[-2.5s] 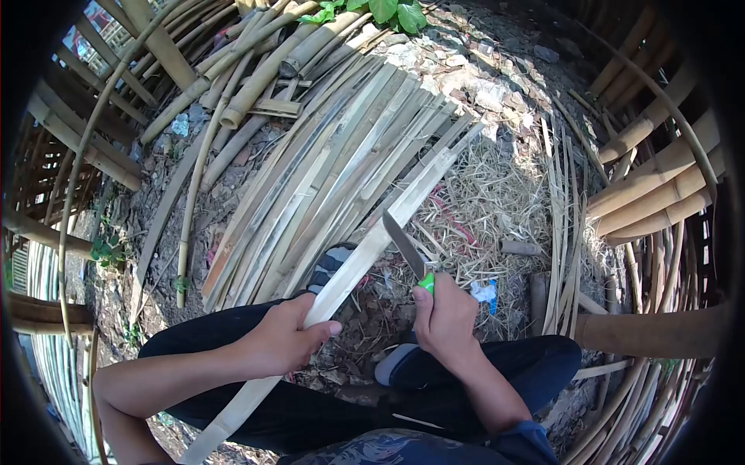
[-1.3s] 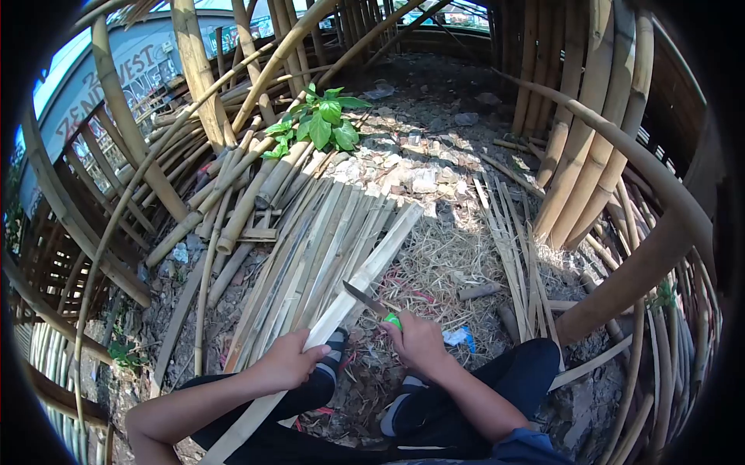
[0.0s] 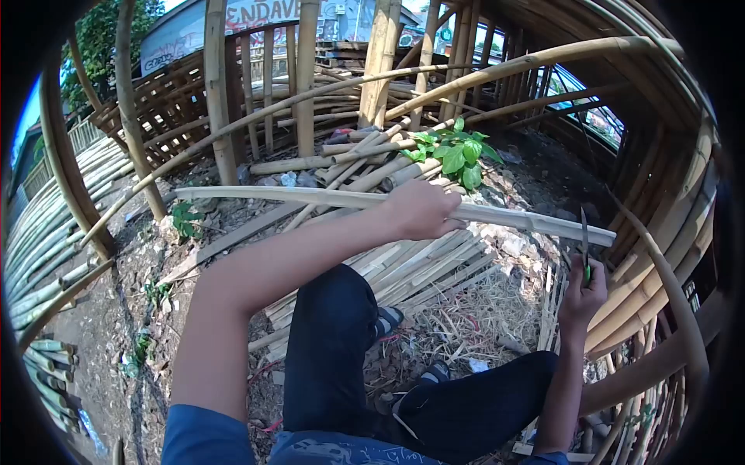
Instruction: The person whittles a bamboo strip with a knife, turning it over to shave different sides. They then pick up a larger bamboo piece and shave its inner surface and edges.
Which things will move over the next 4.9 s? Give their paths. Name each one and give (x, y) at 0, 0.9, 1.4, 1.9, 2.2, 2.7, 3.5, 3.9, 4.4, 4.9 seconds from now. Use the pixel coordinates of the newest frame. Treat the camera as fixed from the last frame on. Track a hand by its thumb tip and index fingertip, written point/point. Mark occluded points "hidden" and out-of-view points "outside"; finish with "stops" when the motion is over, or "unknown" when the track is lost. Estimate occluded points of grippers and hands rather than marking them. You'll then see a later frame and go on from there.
long flat bamboo strip: (431, 207) (383, 193) (392, 204) (422, 198) (448, 185) (492, 165) (453, 147) (462, 154) (463, 155) (494, 164)
knife with green handle: (585, 258) (476, 234) (464, 216) (416, 194) (444, 183) (490, 169) (477, 199) (480, 193) (478, 186) (507, 180)
left hand: (462, 228)/(440, 210) (440, 244)/(439, 242) (443, 264)/(447, 261) (492, 299)/(498, 293) (488, 297)/(502, 292) (483, 170)/(482, 163) (442, 110)/(444, 106) (449, 122)/(446, 119) (460, 129)/(467, 143) (479, 157)/(489, 169)
right hand: (579, 258)/(578, 268) (467, 237)/(466, 247) (454, 217)/(453, 226) (416, 195)/(425, 185) (441, 186)/(450, 170) (485, 169)/(492, 159) (458, 199)/(456, 194) (461, 187)/(471, 201) (463, 184)/(481, 189) (492, 168)/(496, 177)

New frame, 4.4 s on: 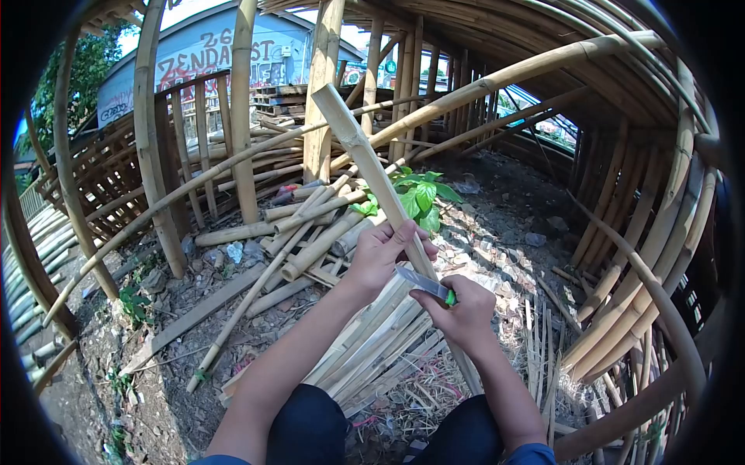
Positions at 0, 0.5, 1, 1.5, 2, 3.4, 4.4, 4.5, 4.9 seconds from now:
long flat bamboo strip: (417, 253) (460, 254) (498, 230) (449, 225) (454, 244) (415, 283) (411, 283) (410, 282) (405, 294)
knife with green handle: (441, 292) (479, 275) (573, 121) (528, 227) (499, 247) (457, 284) (450, 286) (456, 279) (494, 274)
left hand: (409, 221)/(421, 235) (439, 252)/(453, 256) (484, 289)/(486, 291) (437, 259)/(444, 272) (433, 280)/(427, 286) (364, 311)/(360, 309) (360, 316)/(349, 318) (358, 317)/(346, 320) (350, 323)/(337, 327)
right hand: (419, 292)/(445, 293) (458, 263)/(465, 272) (538, 96)/(532, 107) (531, 213)/(499, 224) (494, 255)/(495, 263) (450, 288)/(468, 297) (448, 292)/(457, 295) (454, 285)/(463, 294) (494, 278)/(493, 295)

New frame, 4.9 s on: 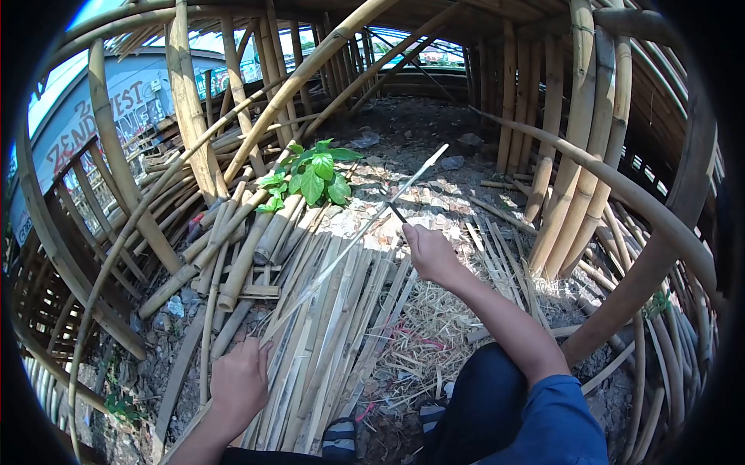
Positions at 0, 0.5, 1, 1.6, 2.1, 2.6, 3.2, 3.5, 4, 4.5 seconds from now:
long flat bamboo strip: (309, 291) (303, 280) (302, 283) (312, 294) (311, 297) (321, 302) (315, 308) (325, 298) (322, 308) (329, 302)
knife with green handle: (405, 222) (392, 229) (367, 253) (362, 270) (394, 237) (364, 270) (401, 239) (359, 275) (398, 237) (367, 274)
left hand: (267, 347)/(257, 356) (255, 347)/(248, 348) (252, 347)/(243, 330) (263, 350)/(255, 340) (267, 353)/(254, 352) (283, 352)/(266, 356) (275, 355)/(260, 360) (287, 346)/(274, 361) (282, 358)/(267, 371) (294, 349)/(281, 366)
right hand: (406, 227)/(415, 243) (393, 236)/(406, 251) (365, 265)/(385, 271) (361, 278)/(379, 278) (395, 244)/(405, 257) (362, 278)/(377, 281) (405, 245)/(413, 257) (355, 283)/(374, 286) (399, 243)/(410, 261) (364, 282)/(383, 283)

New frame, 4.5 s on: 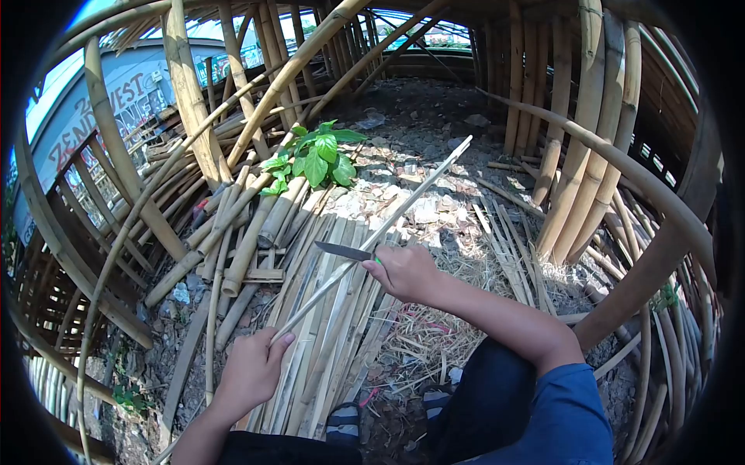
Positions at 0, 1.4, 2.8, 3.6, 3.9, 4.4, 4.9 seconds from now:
long flat bamboo strip: (327, 286) (332, 284) (324, 282) (331, 270) (332, 274) (323, 277) (319, 276)
knife with green handle: (367, 257) (368, 254) (437, 206) (353, 268) (336, 288) (318, 299) (321, 290)
left hand: (290, 336)/(278, 353) (288, 339)/(278, 356) (274, 342)/(265, 364) (292, 322)/(288, 343) (296, 323)/(291, 344) (299, 313)/(291, 333) (296, 309)/(290, 332)
right hand: (363, 265)/(385, 265) (368, 261)/(386, 267) (431, 219)/(441, 233) (351, 284)/(368, 288) (338, 304)/(357, 299) (318, 312)/(343, 301) (319, 303)/(349, 288)

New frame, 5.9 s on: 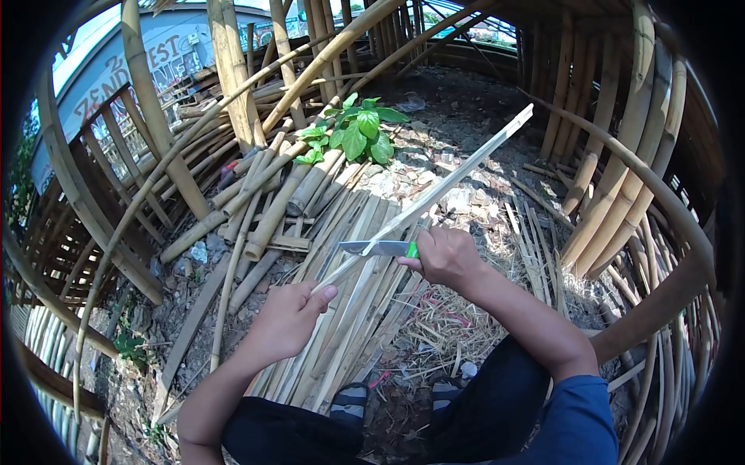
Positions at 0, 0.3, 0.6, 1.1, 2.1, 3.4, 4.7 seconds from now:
long flat bamboo strip: (365, 252) (362, 258) (361, 263) (350, 247) (371, 255) (335, 227) (369, 205)
knife with green handle: (404, 249) (404, 255) (406, 258) (378, 258) (382, 257) (443, 206) (450, 191)
left hand: (333, 287)/(318, 310) (326, 296)/(312, 318) (324, 303)/(309, 324) (319, 288)/(306, 313) (332, 296)/(310, 319) (293, 285)/(286, 315) (321, 260)/(324, 292)
right hand: (397, 262)/(431, 251) (397, 265)/(433, 253) (401, 266)/(437, 257) (382, 268)/(399, 277) (378, 271)/(409, 257) (442, 214)/(461, 231) (449, 205)/(452, 213)

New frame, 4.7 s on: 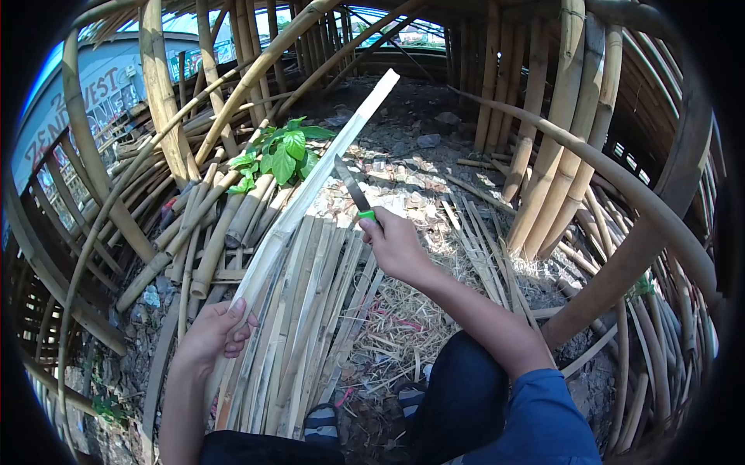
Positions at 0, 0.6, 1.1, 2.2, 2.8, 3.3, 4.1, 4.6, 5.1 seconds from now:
long flat bamboo strip: (279, 235) (307, 234) (314, 235) (293, 267) (313, 270) (400, 285) (390, 296) (375, 265) (335, 243)
knife with green handle: (362, 206) (324, 251) (332, 252) (449, 192) (491, 198) (548, 197) (530, 207) (498, 182) (488, 186)
left hand: (242, 296)/(252, 326) (263, 300)/(272, 325) (275, 300)/(281, 329) (254, 326)/(258, 353) (267, 328)/(272, 357) (293, 345)/(292, 364) (309, 332)/(311, 350) (387, 266)/(379, 269) (358, 227)/(345, 238)
right hand: (363, 220)/(368, 227) (322, 262)/(343, 266) (324, 264)/(352, 253) (446, 197)/(453, 216) (482, 186)/(483, 219) (523, 178)/(527, 199) (491, 199)/(504, 216) (448, 173)/(474, 198) (493, 174)/(466, 196)

